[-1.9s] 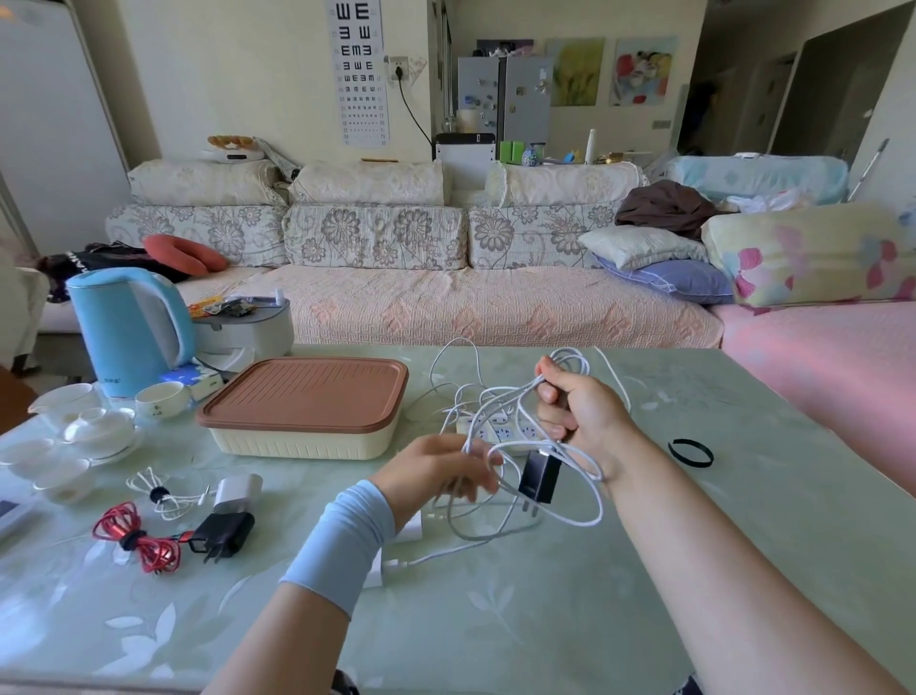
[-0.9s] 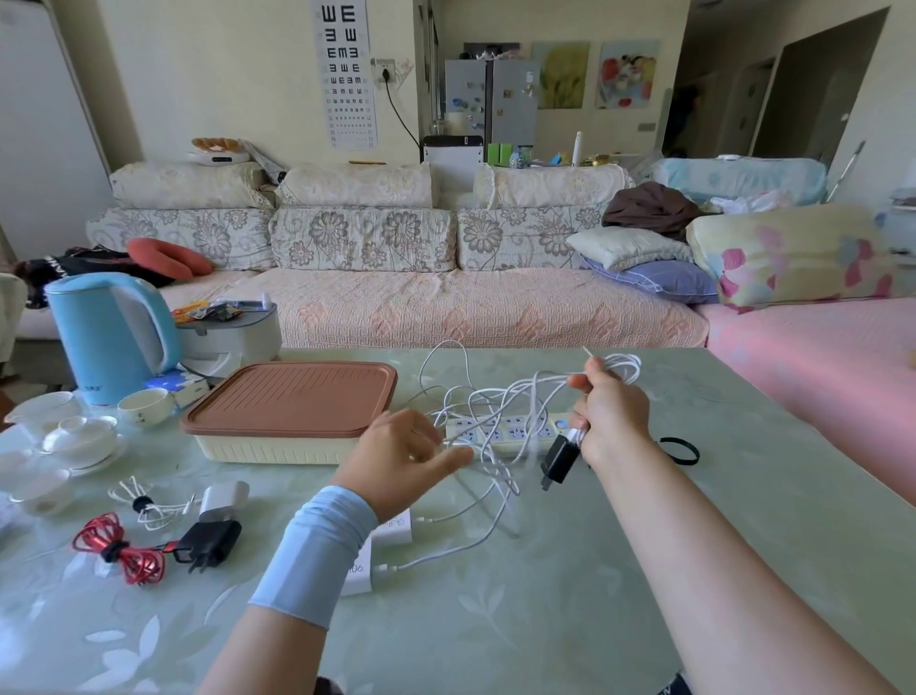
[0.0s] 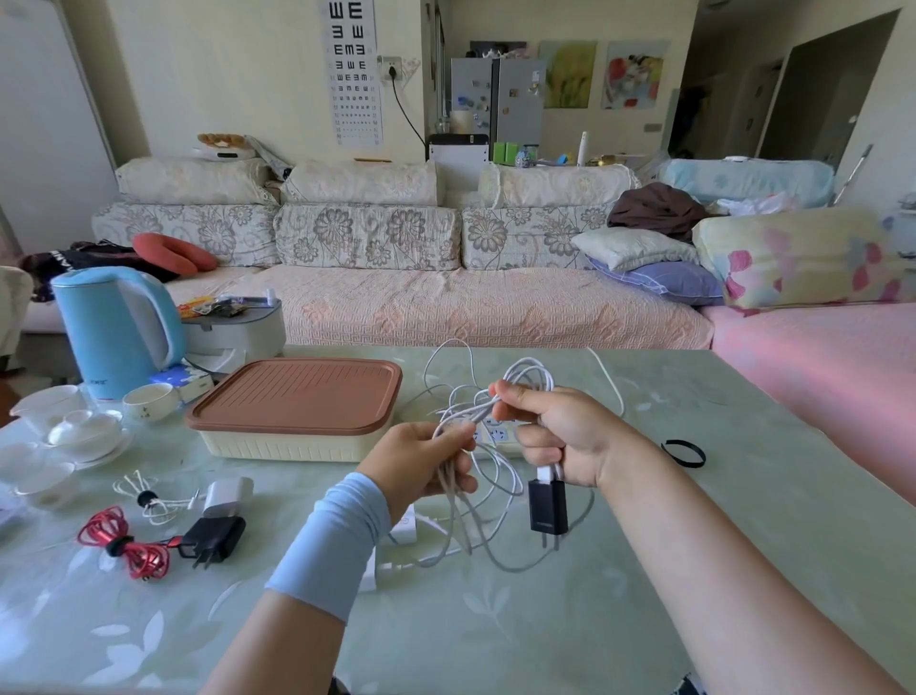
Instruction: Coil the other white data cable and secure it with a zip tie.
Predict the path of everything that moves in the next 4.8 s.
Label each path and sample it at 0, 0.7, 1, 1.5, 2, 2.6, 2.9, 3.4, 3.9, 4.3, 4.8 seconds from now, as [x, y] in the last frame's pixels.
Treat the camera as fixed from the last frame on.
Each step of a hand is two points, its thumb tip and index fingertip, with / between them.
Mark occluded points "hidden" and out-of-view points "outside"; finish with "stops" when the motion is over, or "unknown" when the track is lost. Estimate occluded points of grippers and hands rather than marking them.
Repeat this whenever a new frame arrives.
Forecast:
white cable with black charger: [508, 451] [458, 425] [452, 448] [427, 461] [447, 477] [460, 481] [460, 469] [471, 473] [472, 469] [458, 468] [465, 455]
left hand: [474, 431]/[473, 453] [410, 397]/[394, 448] [368, 368]/[377, 424] [353, 361]/[358, 421] [387, 377]/[380, 430] [367, 376]/[348, 435] [378, 374]/[381, 420] [389, 440]/[391, 429] [486, 470]/[478, 482] [482, 449]/[464, 482] [472, 464]/[462, 482]
right hand: [496, 388]/[496, 407] [485, 406]/[495, 423] [416, 458]/[430, 463] [407, 521]/[420, 512] [441, 549]/[471, 512] [474, 541]/[466, 533] [480, 522]/[460, 521] [488, 498]/[491, 513] [501, 484]/[514, 484] [480, 473]/[469, 449] [483, 448]/[478, 466]

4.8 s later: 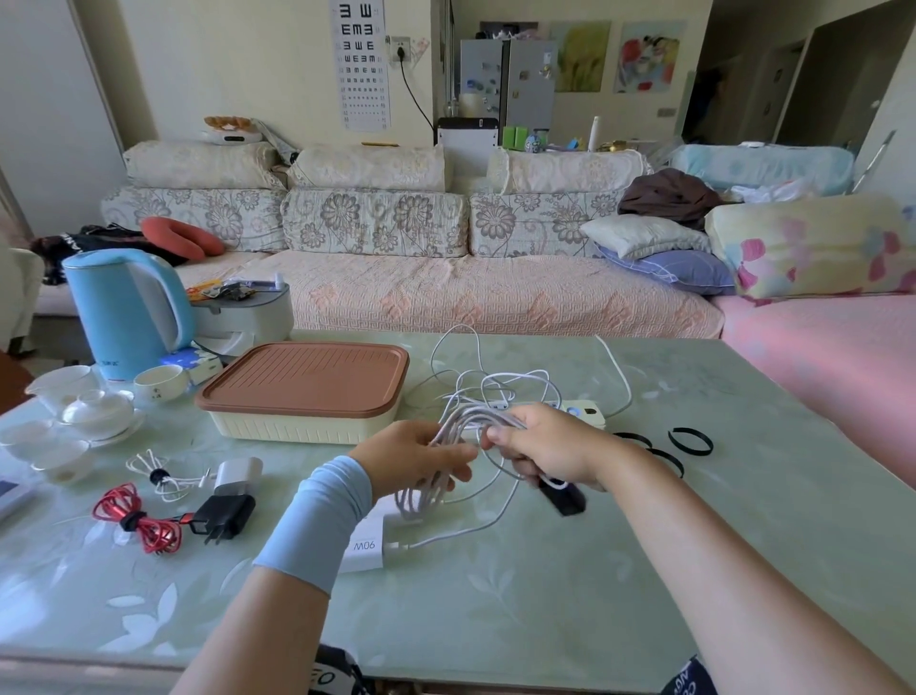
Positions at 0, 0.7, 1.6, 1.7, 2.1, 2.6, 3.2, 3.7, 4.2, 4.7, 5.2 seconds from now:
white cable with black charger: [472, 437] [474, 418] [421, 435] [432, 446] [470, 480] [500, 462] [545, 464] [562, 468] [569, 481] [531, 443] [512, 438]
black zip tie: [666, 461] [666, 461] [666, 461] [666, 461] [666, 461] [666, 461] [666, 461] [666, 461] [666, 461] [654, 465] [600, 444]
left hand: [479, 446]/[469, 463] [457, 377]/[473, 390] [445, 379]/[432, 394] [480, 401]/[472, 399] [526, 479]/[512, 468] [534, 474]/[527, 456] [573, 479]/[571, 472] [615, 465]/[597, 473] [611, 491]/[592, 489] [566, 449]/[577, 456] [550, 434]/[561, 436]
right hand: [490, 431]/[485, 448] [468, 410]/[470, 448] [486, 412]/[490, 417] [493, 384]/[490, 399] [465, 404]/[485, 429] [515, 387]/[549, 415] [553, 395]/[587, 413] [561, 395]/[575, 426] [574, 404]/[597, 438] [680, 482]/[653, 473] [610, 427]/[606, 428]

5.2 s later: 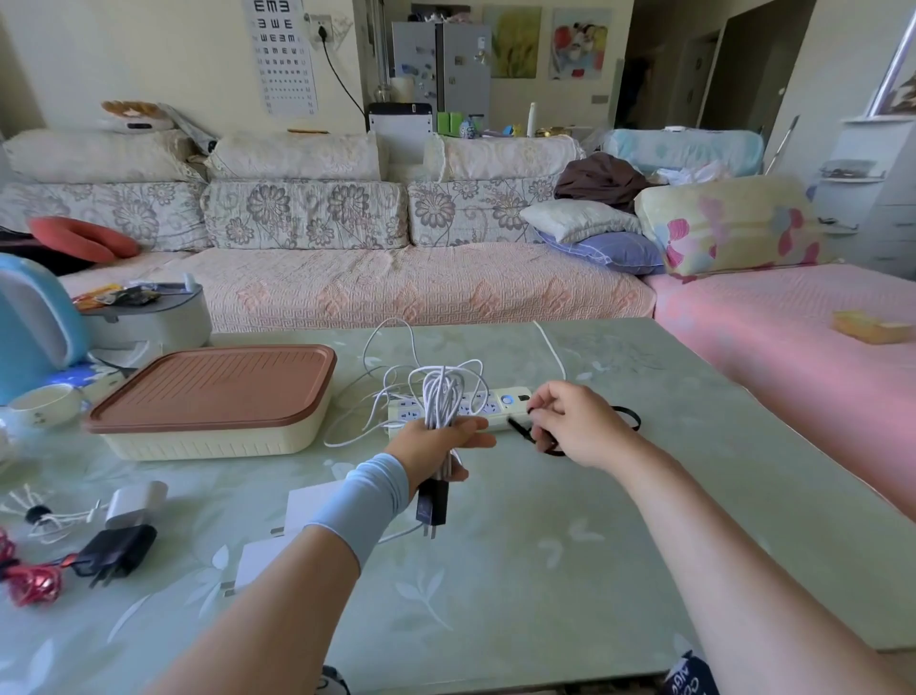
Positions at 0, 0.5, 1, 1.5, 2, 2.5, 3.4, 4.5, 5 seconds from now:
white cable with black charger: [437, 434] [407, 438] [403, 451] [440, 476] [429, 469] [444, 445] [425, 441] [411, 432] [434, 459]
black zip tie: [625, 417] [625, 417] [625, 417] [625, 417] [625, 417] [571, 417] [431, 416] [419, 429] [425, 466]
black zip tie: [527, 431] [493, 444] [470, 371] [465, 372] [497, 460] [474, 468] stops
left hand: [475, 426]/[487, 427] [451, 416]/[449, 416] [441, 433]/[454, 452] [489, 475]/[472, 476] [466, 459]/[448, 475] [476, 429]/[463, 448] [453, 435]/[441, 452] [392, 393]/[401, 421] [428, 424]/[412, 454]
right hand: [536, 414]/[531, 415] [452, 412]/[461, 409] [472, 383]/[468, 394] [443, 399]/[470, 401] [471, 390]/[474, 417] [604, 431]/[588, 413] [440, 424]/[446, 417] [429, 450]/[430, 459] [461, 449]/[438, 455]

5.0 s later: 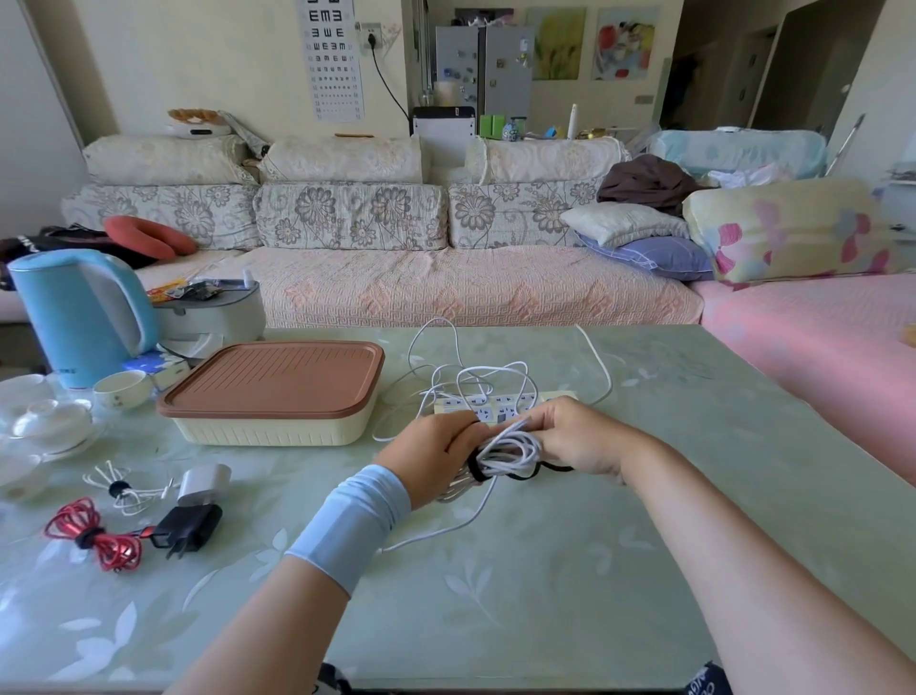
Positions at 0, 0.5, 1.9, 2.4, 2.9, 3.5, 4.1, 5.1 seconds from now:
white cable with black charger: [487, 459] [489, 459] [441, 465] [459, 458] [457, 469] [454, 455] [461, 468] [391, 430]
black zip tie: [475, 464] [480, 454] [434, 447] [465, 445] [469, 459] [459, 442] [459, 452] [372, 417]
left hand: [481, 424]/[465, 452] [474, 420]/[468, 439] [424, 416]/[429, 448] [459, 439]/[464, 441] [467, 448]/[467, 446] [464, 420]/[454, 423] [469, 459]/[473, 475] [389, 407]/[370, 399]
right hand: [512, 450]/[489, 455] [483, 440]/[488, 419] [438, 462]/[437, 457] [470, 465]/[476, 444] [472, 479]/[472, 454] [467, 455]/[469, 417] [471, 470]/[447, 408] [383, 418]/[386, 415]

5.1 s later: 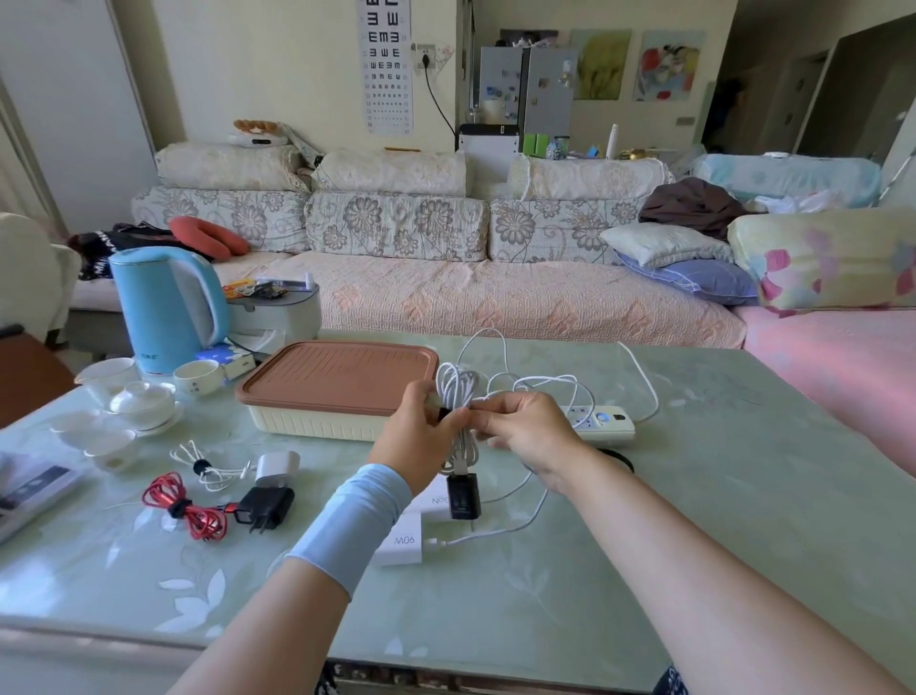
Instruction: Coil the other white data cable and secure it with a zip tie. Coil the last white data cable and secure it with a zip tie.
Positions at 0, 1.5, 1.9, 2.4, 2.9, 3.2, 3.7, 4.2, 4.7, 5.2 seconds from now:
white cable with black charger: [458, 430] [229, 535] [230, 509] [220, 496] [211, 498] stops
black zip tie: [447, 416] hidden hidden hidden [198, 498] stops
black zip tie: [566, 472] [566, 472] [566, 472] [566, 472] [566, 472] [564, 471] [560, 468] [615, 457] [622, 441] [650, 464]
black zip tie: [617, 460] [617, 460] [617, 460] [617, 460] [617, 460] [617, 460] [577, 450] [622, 461] [649, 441] [670, 462]
white cable with white 90W charger: [447, 542] [447, 542] [447, 542] [447, 542] [447, 542] [447, 542] [447, 542] [428, 532] [537, 508] [516, 522]
red cable bundle with black charger: [215, 509] [206, 497] [243, 478] stops
small white cable bundle with white charger: [235, 467] [235, 467] [248, 453] [252, 444] [246, 450] stops
left hand: [463, 407]/[443, 399] [194, 562]/[225, 510] [228, 513]/[260, 468] [270, 495]/[276, 452] [440, 491]/[445, 482] [469, 509]/[490, 492] [434, 480]/[434, 473] [553, 511]/[532, 498] [542, 476]/[556, 465] [517, 453]/[530, 452]
right hand: [458, 417]/[462, 414] [241, 492]/[233, 481] [275, 471]/[272, 488] [275, 491]/[270, 472] [486, 464]/[461, 483] [530, 476]/[504, 492] [578, 482]/[561, 469] [657, 478]/[639, 481] [639, 476]/[616, 466] [554, 433]/[543, 436]

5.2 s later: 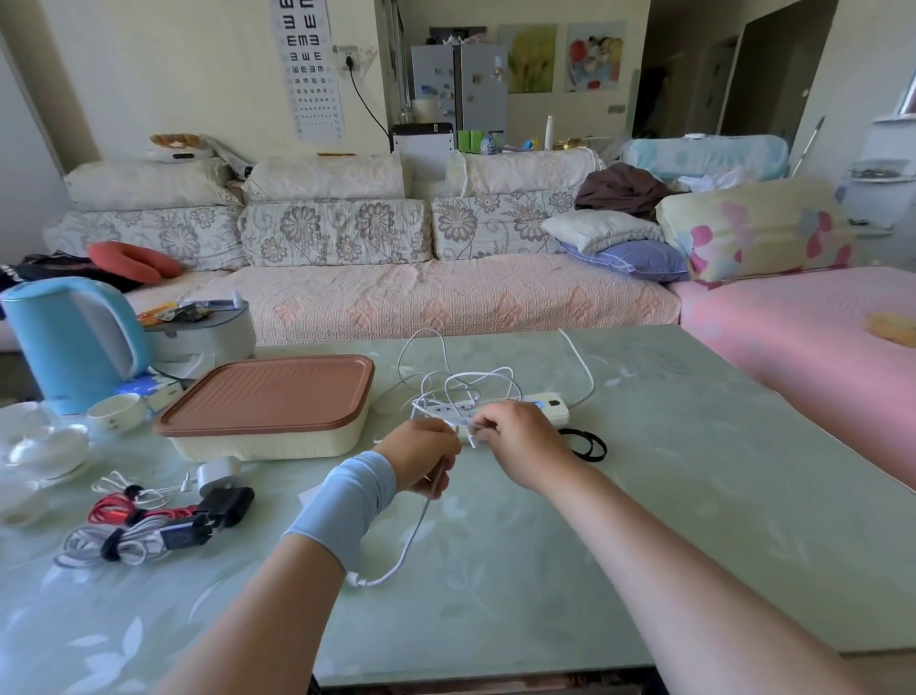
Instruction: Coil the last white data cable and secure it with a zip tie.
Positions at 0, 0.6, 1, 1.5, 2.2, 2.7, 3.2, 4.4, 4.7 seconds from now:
white cable with white 90W charger: [415, 527] [334, 547] [419, 570] [424, 543] [490, 547] [480, 605] [454, 561] [424, 548] [412, 548]
white cable with white charger: [311, 497] [311, 497] [311, 497] [380, 485] [365, 490] [385, 477] [363, 492] [343, 503] [350, 500]
left hand: [443, 454]/[453, 451] [429, 444]/[455, 458] [477, 492]/[478, 505] [396, 399]/[409, 382] [385, 404]/[395, 402] [403, 418]/[413, 404] [393, 409]/[405, 421] [377, 384]/[389, 387] [401, 392]/[400, 374]
right hand: [481, 428]/[471, 433] [470, 400]/[469, 378] [439, 432]/[433, 425] [450, 388]/[445, 403] [486, 414]/[483, 431] [420, 412]/[423, 415] [414, 448]/[426, 456] [424, 399]/[414, 425] [435, 393]/[429, 419]

